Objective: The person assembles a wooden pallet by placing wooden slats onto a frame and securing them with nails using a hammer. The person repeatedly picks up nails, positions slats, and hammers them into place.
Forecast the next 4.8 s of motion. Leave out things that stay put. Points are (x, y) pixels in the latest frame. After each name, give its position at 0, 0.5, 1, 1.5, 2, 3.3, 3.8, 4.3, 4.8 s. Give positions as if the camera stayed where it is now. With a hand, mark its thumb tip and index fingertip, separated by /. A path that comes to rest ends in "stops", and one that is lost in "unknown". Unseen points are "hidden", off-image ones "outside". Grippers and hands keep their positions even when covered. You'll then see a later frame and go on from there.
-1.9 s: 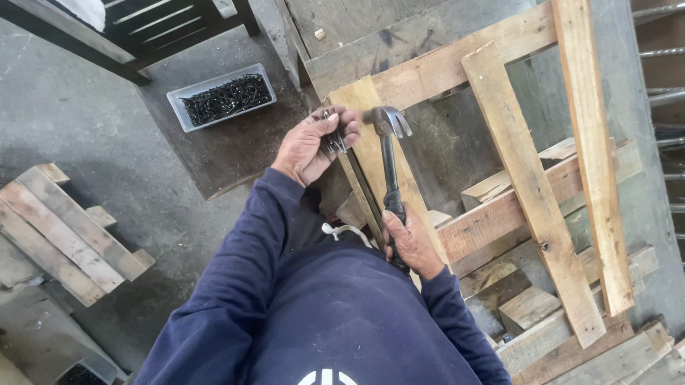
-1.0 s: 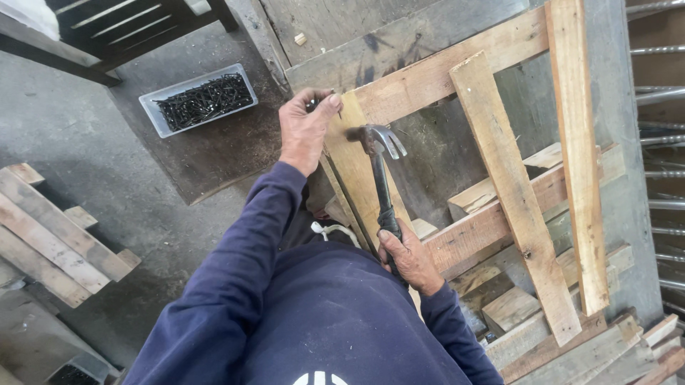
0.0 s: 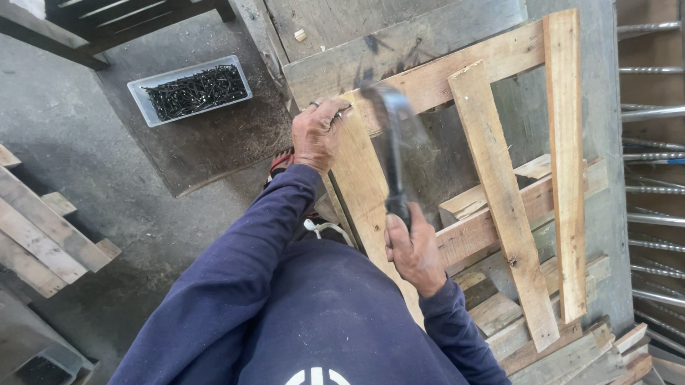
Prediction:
claw hammer with black grip: (394, 171) (388, 177) (411, 218) (409, 230) (397, 225) (475, 202) (396, 280) (415, 336) (423, 357)
bunch of black nails: (338, 111) (335, 114) (309, 94) (327, 145) hidden hidden hidden hidden hidden
left hand: (349, 112)/(347, 103) (348, 111)/(346, 106) (335, 90)/(336, 93) (343, 148)/(338, 143) (325, 77)/(318, 84) (323, 75)/(313, 80) (300, 74)/(295, 73) unknown
right hand: (392, 215)/(390, 215) (387, 216)/(382, 223) (401, 258)/(397, 256) (401, 274)/(398, 270) (392, 258)/(388, 260) (445, 245)/(437, 249) (396, 331)/(398, 321) (398, 379)/(391, 371) outside/(383, 380)

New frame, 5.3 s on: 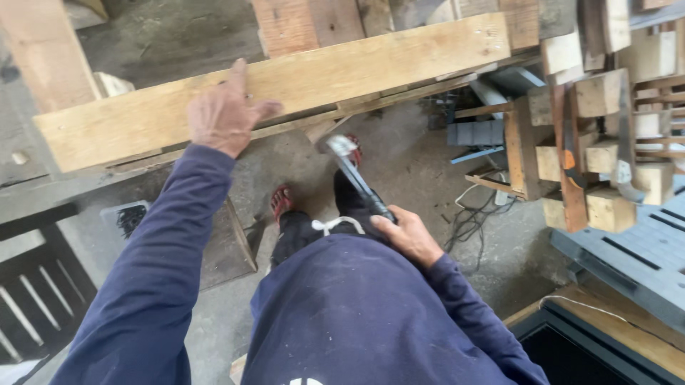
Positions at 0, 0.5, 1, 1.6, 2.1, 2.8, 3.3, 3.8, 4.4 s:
claw hammer with black grip: (361, 185) (373, 135) (341, 52) (371, 104) (356, 112) (317, 198) (305, 159) (326, 180) (392, 80)
left hand: (281, 111)/(236, 63) (299, 130)/(258, 61) (305, 133)/(263, 61) (310, 120)/(267, 59) (308, 129)/(263, 52) (287, 19)/(255, 9) (292, 31)/(270, 41) (292, 34)/(277, 46) (214, 29)/(198, 38)
right hand: (373, 217)/(376, 216) (366, 165)/(372, 172) (350, 120)/(350, 120) (370, 118)/(369, 119) (351, 126)/(353, 128) (351, 231)/(356, 208) (331, 195)/(339, 172) (348, 214)/(354, 192) (388, 128)/(391, 138)

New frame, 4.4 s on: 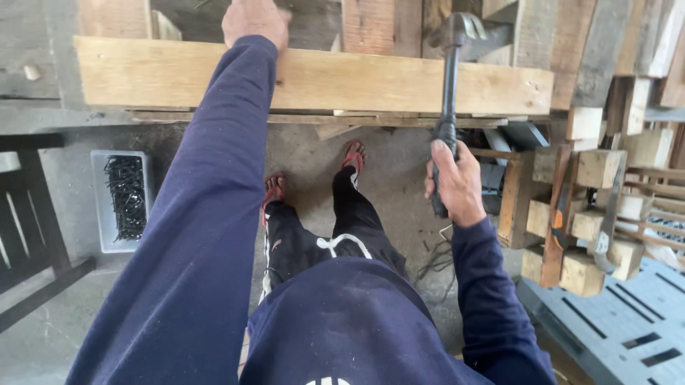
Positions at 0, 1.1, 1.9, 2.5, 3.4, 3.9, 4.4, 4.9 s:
claw hammer with black grip: (449, 107) (429, 126) (436, 124) (445, 59) (455, 47) (442, 168) (418, 174) (425, 171)
bunch of black nails: hidden (280, 31) (328, 144) (355, 102) (333, 60) (332, 73) (374, 77) (373, 99)
left hand: (287, 11)/(269, 16) outside (325, 112)/(331, 112) (342, 68)/(349, 86) (355, 51)/(349, 56) (357, 69)/(357, 72) (389, 85)/(387, 81) (390, 105)/(390, 98)
right hand: (434, 151)/(432, 161) (411, 156)/(410, 162) (421, 156)/(422, 165) (466, 71)/(445, 107) (473, 58)/(457, 89) (432, 202)/(423, 204) (400, 211)/(401, 215) (413, 206)/(408, 213)

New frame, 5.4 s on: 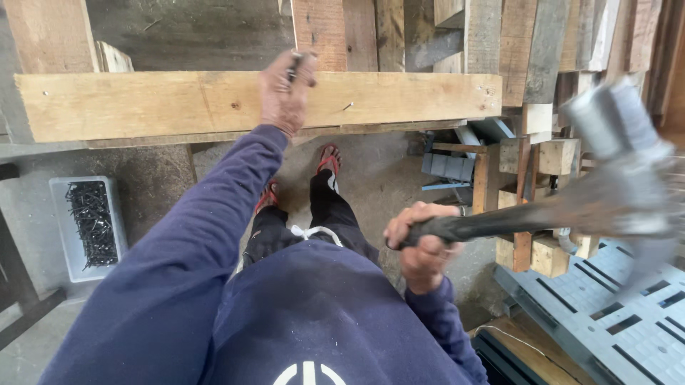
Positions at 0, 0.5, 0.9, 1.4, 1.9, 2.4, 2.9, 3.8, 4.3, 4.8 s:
claw hammer with black grip: (535, 216) (448, 192) (401, 180) (373, 185) (413, 95) (408, 67) stops
bunch of black nails: (293, 67) (277, 64) (285, 65) (278, 55) (263, 77) (265, 73) outside hidden hidden hidden
left hand: (312, 64)/(316, 62) (289, 50)/(291, 54) (285, 46)/(287, 48) (286, 40)/(290, 36) (276, 65)/(278, 60) (274, 52)/(279, 66) outside outside outside outside
right hand: (411, 220)/(400, 216) (461, 232)/(439, 222) (386, 207)/(380, 218) (373, 222)/(367, 230) (433, 136)/(435, 128) (463, 82)/(463, 60) outside outside outside outside

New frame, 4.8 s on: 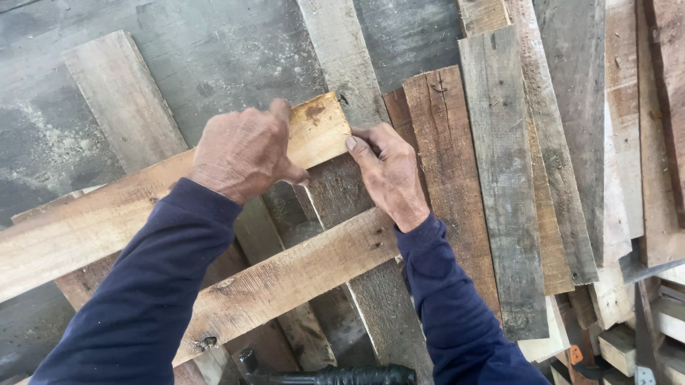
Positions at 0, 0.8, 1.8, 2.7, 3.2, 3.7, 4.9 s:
claw hammer with black grip: (319, 376) (319, 376) (322, 378) (402, 262) (382, 265) (379, 192) (406, 185)
bunch of black nails: hidden hidden (229, 301) (258, 282) (271, 102) (285, 107) (285, 102)
wooden slat with dark knot: (195, 321) (199, 355) outside stops
yellowish wooden slat with brown spots: (128, 209) (127, 201) (114, 197) stops
left hand: (308, 183)/(269, 136) (309, 180)/(272, 130) (214, 283)/(226, 263) (239, 262)/(246, 260) (299, 95)/(293, 96) (311, 100)/(307, 94) (302, 101)/(300, 86)
right hand: (352, 144)/(351, 135) (288, 348)/(248, 317) outside/(358, 379) (407, 333)/(408, 313) (409, 311)/(408, 299) (404, 251)/(404, 256) (401, 248)/(397, 246)

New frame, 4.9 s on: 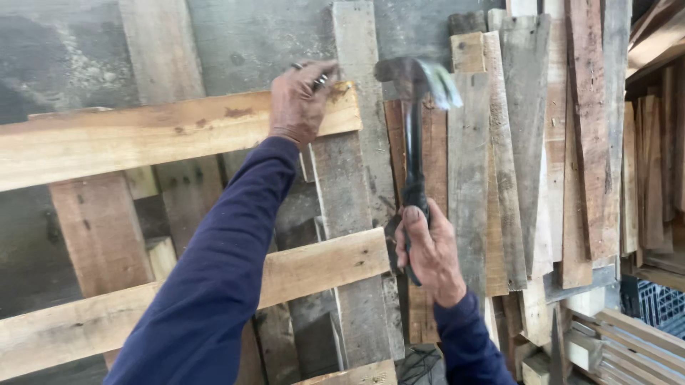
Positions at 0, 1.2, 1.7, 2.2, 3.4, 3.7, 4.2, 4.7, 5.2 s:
claw hammer with black grip: (413, 166) (573, 215) (594, 166) (402, 134) (471, 112) (613, 146) (408, 163) (309, 211) (263, 230)
bunch of black nails: (319, 80) (288, 72) (286, 65) (292, 61) (278, 61) (287, 62) (283, 44) (29, 216) outside
left hand: (334, 82)/(336, 69) (295, 58)/(293, 65) (290, 54)/(291, 60) (292, 49)/(292, 56) (288, 52)/(289, 57) (292, 53)/(294, 57) (292, 37)/(291, 28) outside outside
right hand: (408, 213)/(399, 217) (519, 266)/(488, 230) (573, 235)/(518, 200) (425, 192)/(421, 193) (478, 182)/(459, 186) (502, 193)/(477, 185) (420, 211)/(427, 206) (342, 239)/(377, 231) (286, 275)/(319, 263)

